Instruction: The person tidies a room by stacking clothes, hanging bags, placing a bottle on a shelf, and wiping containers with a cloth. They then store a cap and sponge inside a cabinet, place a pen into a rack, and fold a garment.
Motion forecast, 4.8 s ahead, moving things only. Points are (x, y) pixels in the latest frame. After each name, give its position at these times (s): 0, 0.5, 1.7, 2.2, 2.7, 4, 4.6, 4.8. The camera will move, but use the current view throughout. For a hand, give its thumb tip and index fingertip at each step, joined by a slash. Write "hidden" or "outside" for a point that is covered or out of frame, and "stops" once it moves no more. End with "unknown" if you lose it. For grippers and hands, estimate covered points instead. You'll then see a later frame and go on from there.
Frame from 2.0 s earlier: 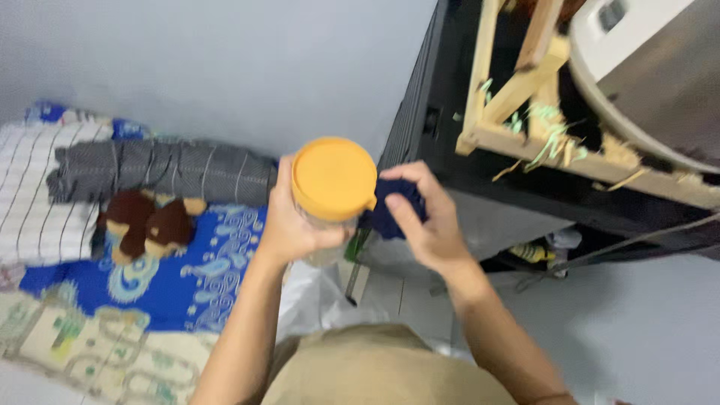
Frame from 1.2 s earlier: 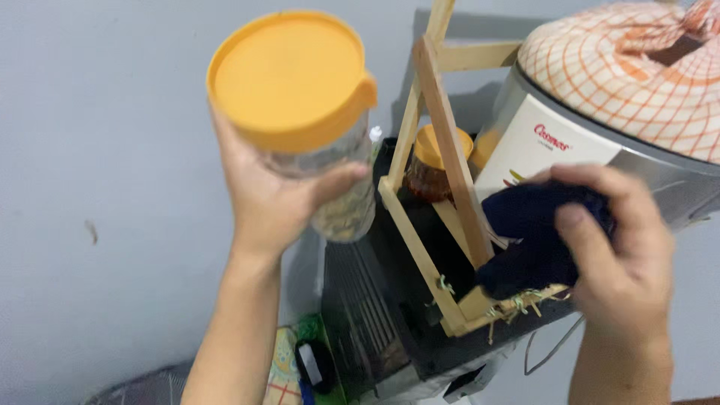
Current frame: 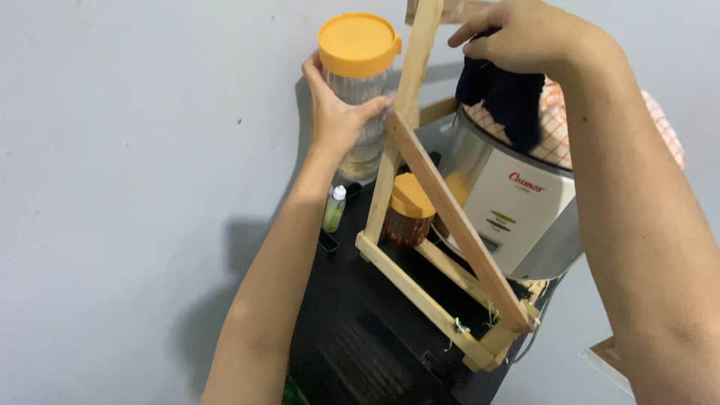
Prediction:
tall clear jar with orange lid: (359, 99) (404, 110) (417, 137) hidden hidden hidden hidden hidden
navy blue cloth: (504, 92) (546, 84) (554, 110) (495, 303) outside outside outside outside
left hand: (389, 98)/(326, 48) (421, 115)/(389, 77) (419, 151)/(394, 100) (245, 186)/(226, 160) unknown
right hand: (474, 51)/(458, 38) (525, 37)/(519, 23) (540, 51)/(538, 56) unknown

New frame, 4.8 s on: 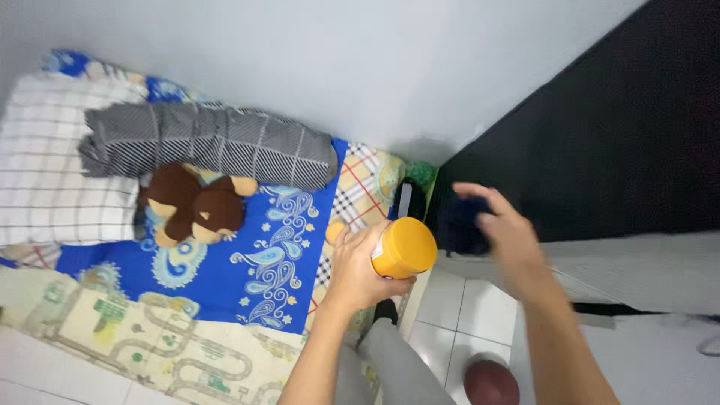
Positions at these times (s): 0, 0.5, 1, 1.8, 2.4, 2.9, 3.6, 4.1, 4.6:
navy blue cloth: (461, 223) (506, 269) (680, 256) (586, 217) (560, 184) (475, 154) (408, 143) (536, 130) outside
yellow wafer roll canister: (402, 251) (475, 303) (557, 308) (565, 236) (549, 268) (453, 186) (356, 52) outside outside
left hand: (409, 284)/(394, 227) (487, 326)/(466, 246) (578, 321)/(566, 242) (556, 194)/(548, 170) (525, 228)/(513, 183) (477, 175)/(438, 122) (338, 63)/(391, 14) (559, 9)/outside outside
right hand: (462, 227)/(449, 198) (517, 291)/(510, 271) (673, 318)/(685, 292) (604, 244)/(588, 207) (582, 185)/(546, 157) (499, 164)/(496, 118) (403, 92)/(370, 105) (585, 95)/(552, 94) outside

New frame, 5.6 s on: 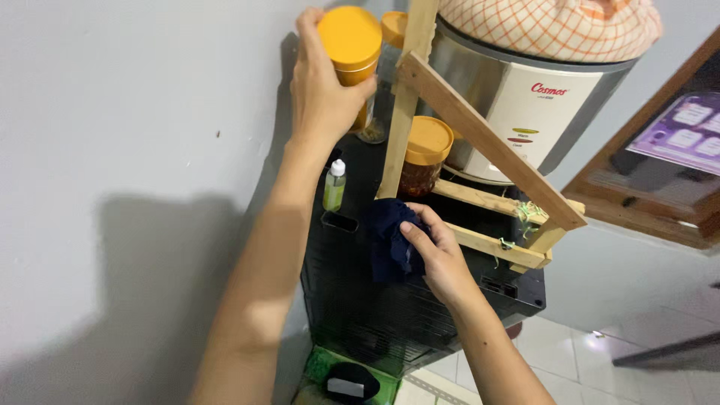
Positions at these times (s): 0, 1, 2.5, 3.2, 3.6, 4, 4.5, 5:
navy blue cloth: (393, 239) (429, 215) (398, 134) (400, 137) (394, 117) (396, 146) (395, 147) (401, 126)
yellow wafer roll canister: (352, 62) (365, 127) (355, 117) stops
left hand: (374, 72)/(324, 10) (376, 133)/(362, 83) (413, 168)/(351, 107) (407, 168)/(347, 112) (410, 171)/(352, 115) (409, 170)/(349, 112) (406, 174)/(350, 119) (410, 174)/(349, 119)
right hand: (403, 223)/(394, 210) (437, 207)/(437, 191) (396, 145)/(392, 128) (401, 139)/(397, 127) (387, 121)/(389, 107) (391, 149)/(384, 133) (394, 141)/(384, 128) (401, 143)/(406, 141)

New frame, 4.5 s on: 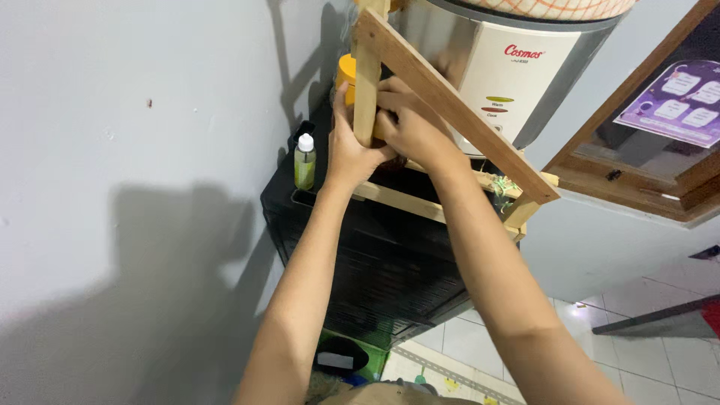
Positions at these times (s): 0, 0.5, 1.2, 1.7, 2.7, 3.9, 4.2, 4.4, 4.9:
navy blue cloth: (389, 115) (398, 91) (391, 130) (398, 124) (401, 111) (388, 163) (420, 308) (435, 402) outside
left hand: (401, 145)/(341, 81) (405, 145)/(340, 82) (394, 139)/(343, 80) (410, 145)/(345, 82) (406, 140)/(344, 82) (385, 152)/(336, 95) (350, 220)/(295, 185) (323, 362)/(294, 342) outside
right hand: (388, 107)/(378, 93) (397, 110)/(403, 108) (396, 129)/(390, 114) (392, 132)/(383, 103) (412, 119)/(411, 94) (397, 153)/(390, 134) (433, 282)/(420, 271) (446, 371)/(432, 376) outside

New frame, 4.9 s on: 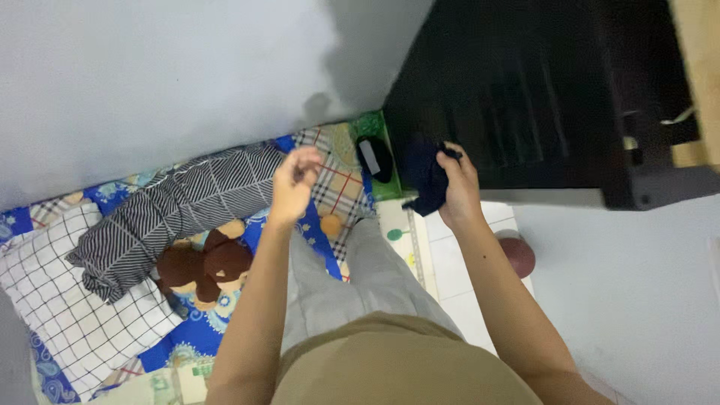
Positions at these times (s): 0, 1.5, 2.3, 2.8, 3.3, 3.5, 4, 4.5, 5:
navy blue cloth: (428, 178) (375, 213) (295, 225) (306, 219) (419, 95) (475, 56) outside outside outside
short orange-lidded jar with dark contents: (331, 225) (357, 215) (314, 208) (323, 182) (404, 97) (417, 81) (436, 33) outside outside
left hand: (312, 171)/(313, 154) (364, 227)/(355, 206) (321, 233)/(319, 188) (331, 215)/(332, 163) (401, 134)/(416, 72) (407, 111)/(438, 44) (425, 56)/(469, 8) outside outside
right hand: (441, 156)/(439, 148) (379, 208)/(376, 208) (314, 215)/(309, 197) (329, 208)/(321, 191) (434, 112)/(413, 96) (481, 88)/(471, 59) (476, 14)/(463, 1) outside outside

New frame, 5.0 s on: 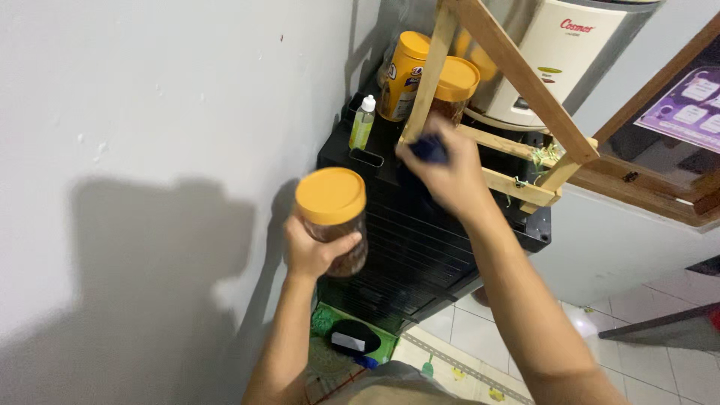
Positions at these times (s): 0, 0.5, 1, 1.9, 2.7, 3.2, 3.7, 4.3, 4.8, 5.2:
navy blue cloth: (423, 163) (377, 143) (367, 163) (365, 141) (461, 197) (479, 222) (527, 256) hidden hidden hidden
short orange-lidded jar with dark contents: (335, 219) (339, 112) (385, 81) (381, 109) (381, 134) (381, 134) (381, 134) hidden hidden hidden
left hand: (357, 233)/(330, 189) (373, 144)/(309, 83) (405, 109)/(370, 50) (365, 105)/(366, 76) (414, 224)/(409, 204) (471, 258)/(476, 237) (542, 299)/(553, 277) outside outside outside
right hand: (402, 155)/(413, 135) (374, 148)/(381, 125) (381, 178)/(370, 145) (367, 160)/(374, 122) (458, 223)/(471, 188) (474, 264)/(486, 232) (580, 305)/(589, 293) outside outside (387, 380)/(380, 368)

